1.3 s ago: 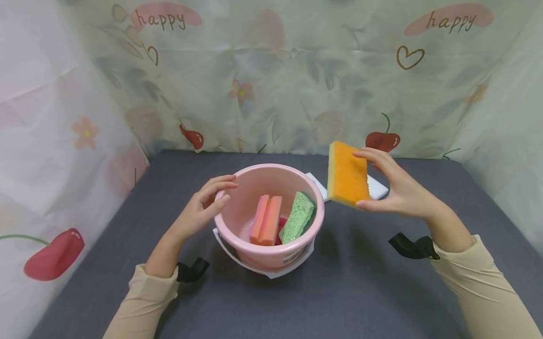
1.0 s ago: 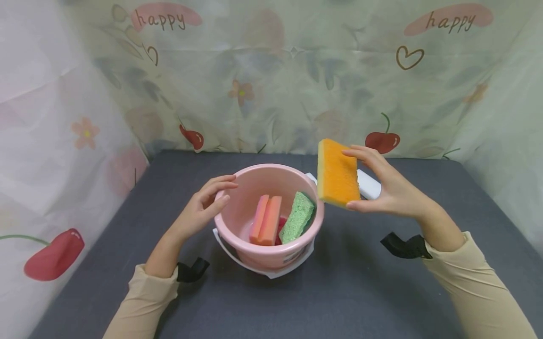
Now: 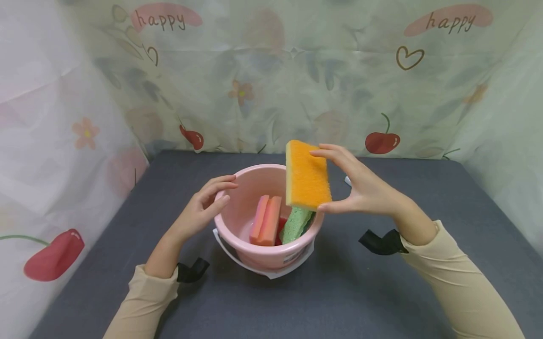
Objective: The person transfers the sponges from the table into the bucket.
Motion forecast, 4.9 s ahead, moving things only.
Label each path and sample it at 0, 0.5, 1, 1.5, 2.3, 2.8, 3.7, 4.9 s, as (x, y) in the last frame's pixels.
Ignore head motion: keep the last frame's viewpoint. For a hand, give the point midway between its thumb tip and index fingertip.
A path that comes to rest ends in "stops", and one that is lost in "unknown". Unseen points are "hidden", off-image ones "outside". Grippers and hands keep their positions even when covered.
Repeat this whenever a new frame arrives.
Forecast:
orange and yellow sponge: (307, 175) (291, 182) (279, 190) (269, 197) (260, 201) (254, 205) (247, 218) (247, 218)
right hand: (314, 181) (296, 187) (282, 194) (273, 200) (262, 203) (257, 205) (258, 201) (340, 167)

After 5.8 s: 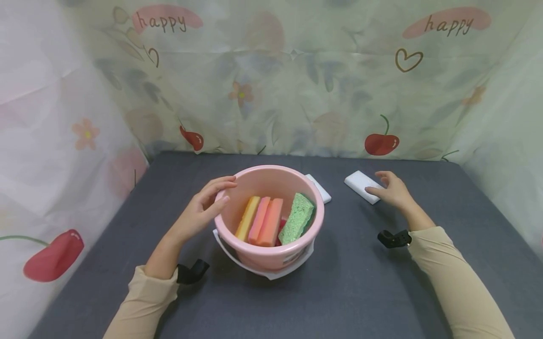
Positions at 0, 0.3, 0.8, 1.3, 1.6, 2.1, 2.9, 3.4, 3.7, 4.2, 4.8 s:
white rectangular sponge: (363, 186) (363, 186) (365, 187) (368, 179) (368, 174) (368, 166) (360, 159) (349, 154) (344, 154) (333, 153) (312, 163)
right hand: (367, 181) (370, 186) (371, 190) (374, 184) (373, 180) (375, 175) (368, 169) (358, 165) (354, 165) (346, 166) (329, 176)

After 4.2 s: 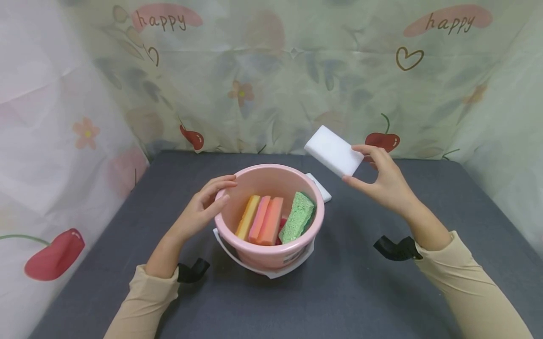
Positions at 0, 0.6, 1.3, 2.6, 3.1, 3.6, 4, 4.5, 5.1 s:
white rectangular sponge: (333, 153) (312, 162) (287, 179) (269, 191) (268, 197) stops
right hand: (346, 165) (330, 175) (306, 187) (287, 197) (284, 197) (292, 193) (306, 184) (326, 171) (325, 179)

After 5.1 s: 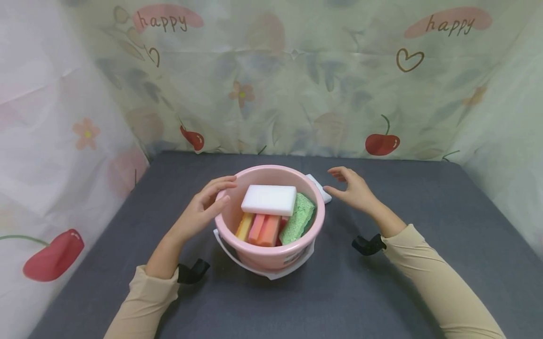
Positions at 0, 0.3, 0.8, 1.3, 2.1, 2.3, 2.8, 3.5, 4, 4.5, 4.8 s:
white rectangular sponge: (320, 188) (320, 188) (320, 188) (319, 188) (321, 186) (321, 185) (323, 181) (325, 175) (326, 167) (326, 165) (327, 160)
right hand: (325, 180) (322, 185) (320, 192) (316, 195) (322, 193) (323, 192) (327, 188) (331, 183) (334, 179) (335, 176) (336, 173)

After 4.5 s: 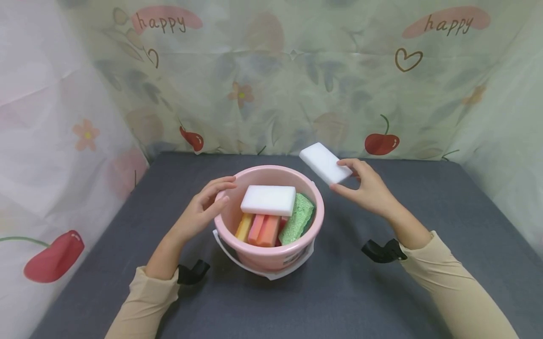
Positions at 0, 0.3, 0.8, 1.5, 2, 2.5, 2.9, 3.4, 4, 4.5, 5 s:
white rectangular sponge: (325, 165) (325, 160) (311, 167) (292, 183) (278, 202) (269, 211) (266, 216) (262, 222) (264, 225) (264, 222) (265, 228)
right hand: (334, 176) (335, 173) (325, 181) (310, 197) (299, 213) (291, 221) (288, 224) (284, 228) stops

